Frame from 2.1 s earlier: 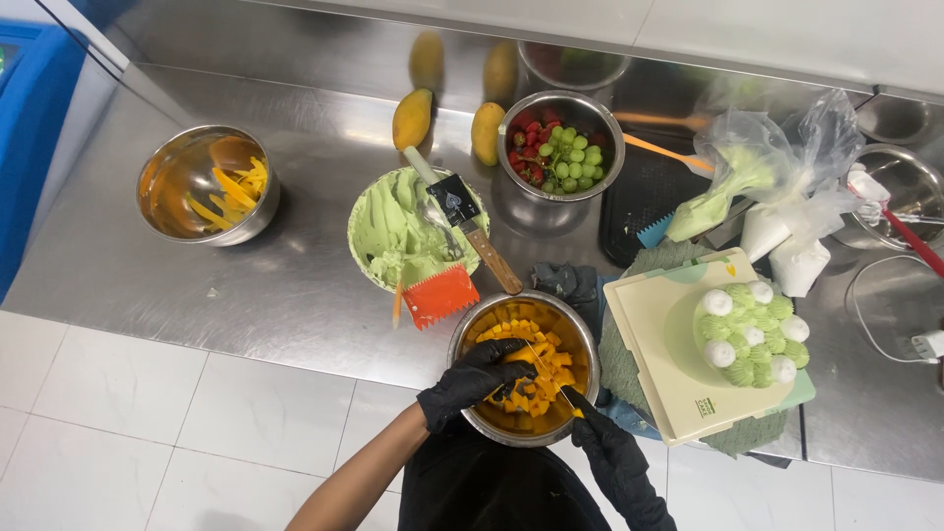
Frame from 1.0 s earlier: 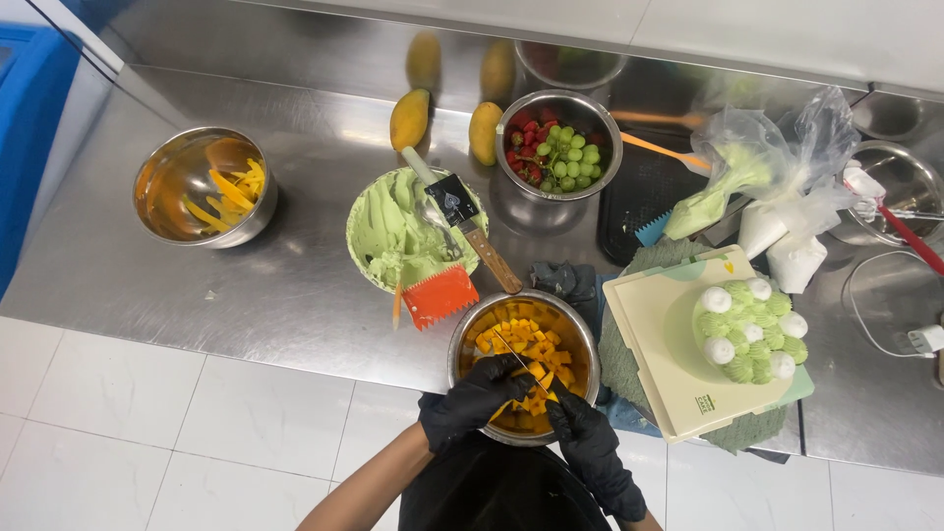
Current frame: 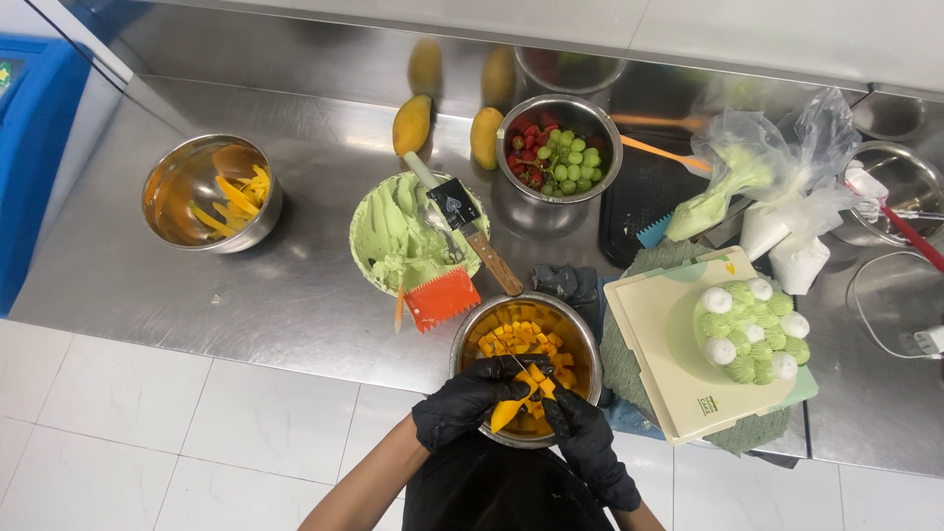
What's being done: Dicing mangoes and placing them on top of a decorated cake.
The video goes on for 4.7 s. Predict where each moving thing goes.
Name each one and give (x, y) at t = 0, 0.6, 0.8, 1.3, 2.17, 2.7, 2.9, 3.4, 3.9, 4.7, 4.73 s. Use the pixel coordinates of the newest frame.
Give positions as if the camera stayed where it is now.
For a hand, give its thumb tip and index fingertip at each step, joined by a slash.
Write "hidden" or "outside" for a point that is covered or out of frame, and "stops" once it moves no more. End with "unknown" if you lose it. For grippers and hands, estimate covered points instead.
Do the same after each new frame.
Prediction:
small knife with yellow handle: (535, 378) (564, 389) (545, 380) (532, 378) (526, 373) (544, 398) (534, 386) (521, 364) (544, 395) (517, 363) (518, 362)
peeled mango slice: (512, 406) (507, 380) (508, 384) (510, 398) (518, 400) (504, 368) (517, 366) (514, 376) (507, 364) (527, 374) (530, 374)
left hand: (522, 394)/(541, 364) (512, 357)/(525, 349) (518, 368)/(530, 354) (519, 378)/(533, 363) (526, 384)/(538, 361) (510, 362)/(518, 348) (518, 374)/(526, 355) (506, 376)/(521, 361) (505, 356)/(519, 343) (522, 379)/(533, 356) (523, 380)/(533, 356)
right hand: (547, 411)/(549, 393) (569, 420)/(567, 400) (565, 420)/(565, 402) (547, 406)/(547, 390) (541, 407)/(541, 388) (552, 414)/(551, 398) (546, 415)/(547, 395) (540, 402)/(536, 389) (554, 415)/(552, 399) (536, 402)/(538, 379) (538, 402)/(539, 380)

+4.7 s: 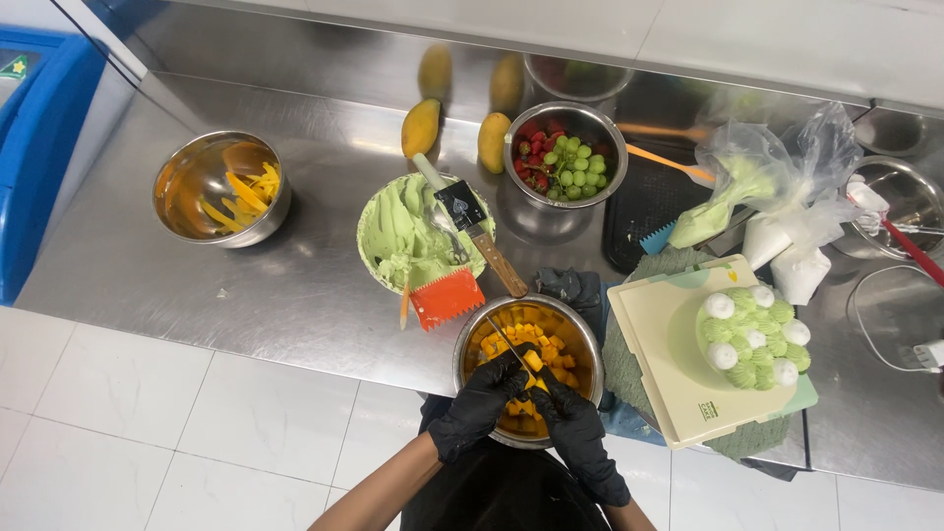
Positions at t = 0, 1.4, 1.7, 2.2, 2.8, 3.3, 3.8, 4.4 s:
small knife with yellow handle: (521, 360) (527, 357) (562, 363) (625, 446) hidden hidden (579, 380) (579, 380)
mango cube: hidden hidden hidden hidden hidden (556, 369) (631, 360) (730, 321)
left hand: (525, 377)/(536, 354) (520, 371)/(528, 345) (518, 357)/(523, 333) (561, 398)/(583, 368) (533, 353)/(546, 338) (534, 361)/(547, 357) (556, 357)/(575, 354) (548, 357)/(558, 348)
right hand: (540, 400)/(541, 379) (554, 401)/(557, 367) (588, 412)/(579, 397) (618, 479)/(634, 456) (590, 427)/(602, 403) (558, 392)/(570, 353) (631, 373)/(637, 345) (738, 333)/(737, 290)

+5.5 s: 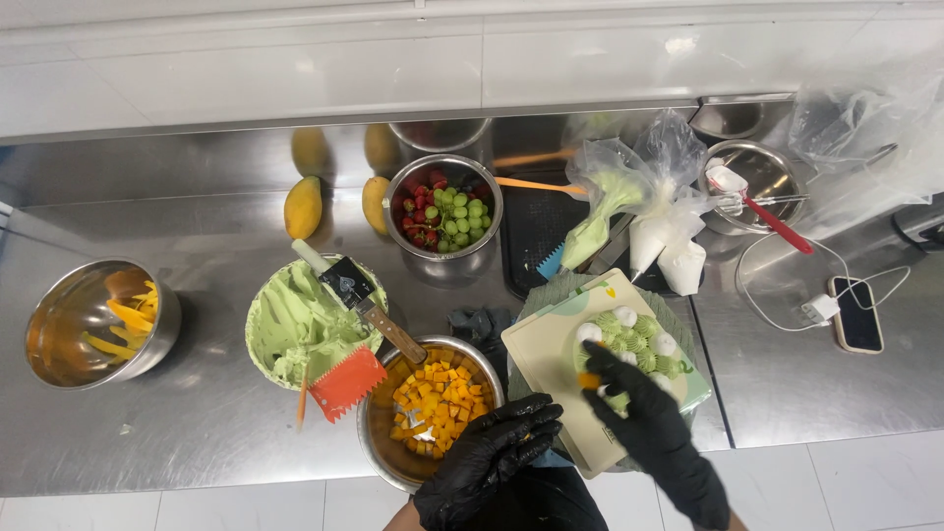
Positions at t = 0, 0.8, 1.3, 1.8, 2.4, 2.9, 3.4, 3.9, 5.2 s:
mango cube: (588, 381) (629, 324) stops
mango cube: hidden (488, 413) (514, 413) (667, 339) (651, 334) stops
mango cube: hidden hidden hidden hidden hidden hidden hidden (479, 404) (632, 347)
left hand: (521, 420)/(544, 400) (478, 396)/(503, 383) (467, 387)/(517, 383) (458, 411)/(480, 402) (422, 405)/(418, 382) (464, 411)/(466, 372) (455, 393)/(466, 374) (464, 394)/(482, 383) (503, 404)/(532, 391)
right hand: (588, 404)/(593, 351) (637, 339)/(633, 297) (519, 440)/(517, 393) (663, 353)/(669, 326) (654, 347)/(652, 318) (565, 404)/(559, 378) (534, 423)/(525, 390) (491, 406)/(480, 378) (641, 360)/(642, 328)

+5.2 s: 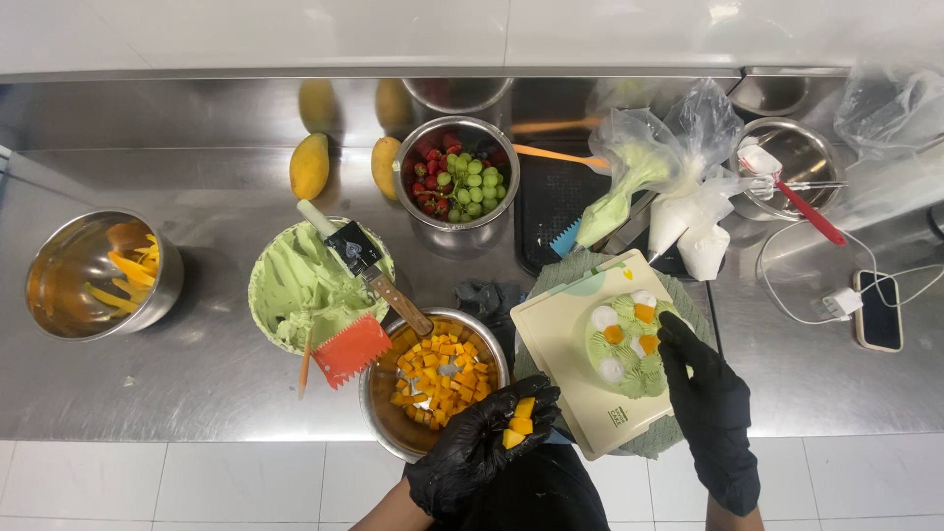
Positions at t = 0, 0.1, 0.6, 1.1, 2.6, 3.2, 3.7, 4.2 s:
mango cube: (525, 407) (536, 408) (583, 410) (633, 367) stops
mango cube: (521, 425) (530, 425) (545, 441) (538, 440) (672, 375) (665, 375) stops
mango cube: (512, 438) (520, 439) (533, 454) (528, 453) (525, 448) (518, 437) (602, 400) (685, 364)
left hand: (511, 396)/(542, 384) (519, 393)/(553, 382) (532, 406)/(563, 399) (536, 436)/(559, 398) (510, 396)/(559, 398) (498, 384)/(548, 385) (490, 389)/(548, 387) (497, 399)/(545, 384)
right hand: (658, 357)/(662, 324) (613, 398)/(612, 361) (575, 426)/(575, 382) (630, 383)/(632, 337) (663, 391)/(686, 344) (651, 395)/(658, 356) (537, 462)/(524, 432) (672, 381)/(690, 335)

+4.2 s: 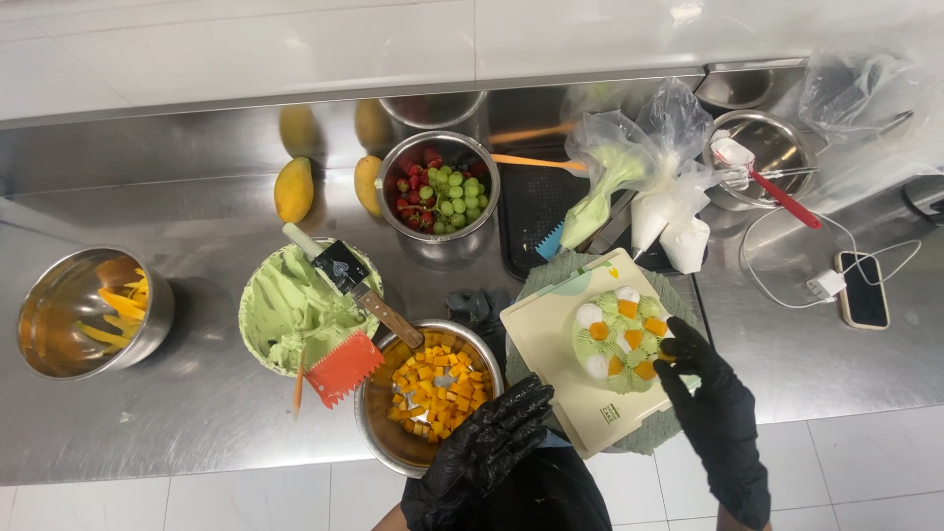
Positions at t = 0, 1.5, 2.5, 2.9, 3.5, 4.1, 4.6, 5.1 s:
mango cube: hidden hidden (468, 390) (497, 407) (598, 348) (641, 307) stops
left hand: (484, 401)/(531, 384) (487, 407)/(484, 377) (470, 392)/(482, 378) (483, 402)/(497, 387) (495, 426)/(511, 402) (482, 419)/(497, 394) (480, 415)/(497, 395) (488, 409)/(512, 386)
right hand: (655, 372)/(668, 325) (647, 379)/(653, 349) (630, 393)/(636, 360) (507, 426)/(503, 388) (599, 361)/(600, 334) (648, 312)/(642, 292) (647, 313)/(639, 276) (523, 447)/(507, 408)

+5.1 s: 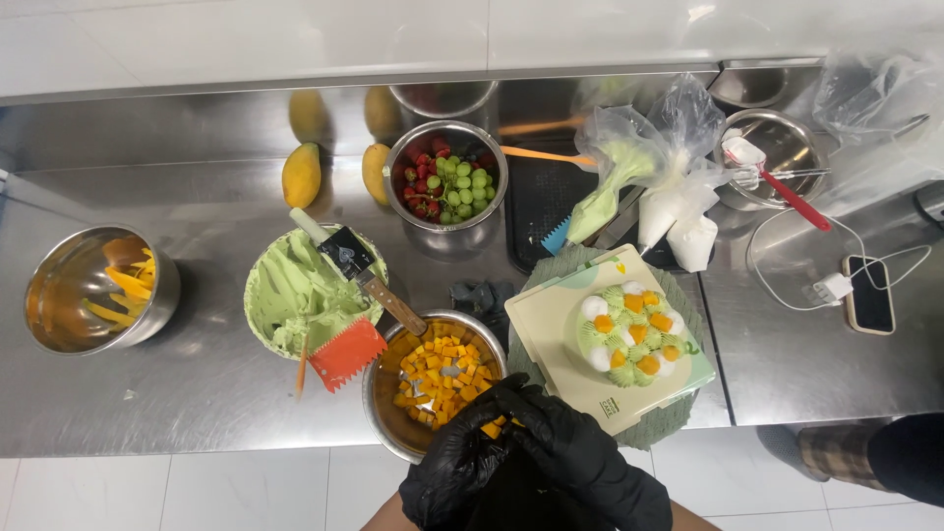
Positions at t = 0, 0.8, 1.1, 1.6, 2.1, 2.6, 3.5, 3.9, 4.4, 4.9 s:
mango cube: (493, 429) (620, 304) stops
mango cube: hidden hidden hidden (525, 350) (547, 396) (618, 343) (603, 342) stops
mango cube: hidden hidden hidden (533, 339) (533, 372) (533, 406) (519, 440) (597, 385) (635, 366) (628, 366)
left hand: (496, 402)/(521, 380) (593, 313)/(606, 291) (582, 308)/(596, 290) (521, 320)/(554, 306) (539, 385)/(569, 347) (532, 393)/(556, 348) (502, 394)/(543, 384) (491, 394)/(530, 385) (476, 392)/(515, 383) (462, 387)/(491, 373)
right hand: (529, 441)/(514, 402) (632, 298)/(631, 266) (621, 301)/(622, 264) (617, 304)/(620, 258) (563, 416)/(548, 375) (624, 363)/(622, 332) (538, 458)/(524, 432) (593, 407)/(597, 372) (632, 381)/(641, 357) (636, 385)/(638, 354)

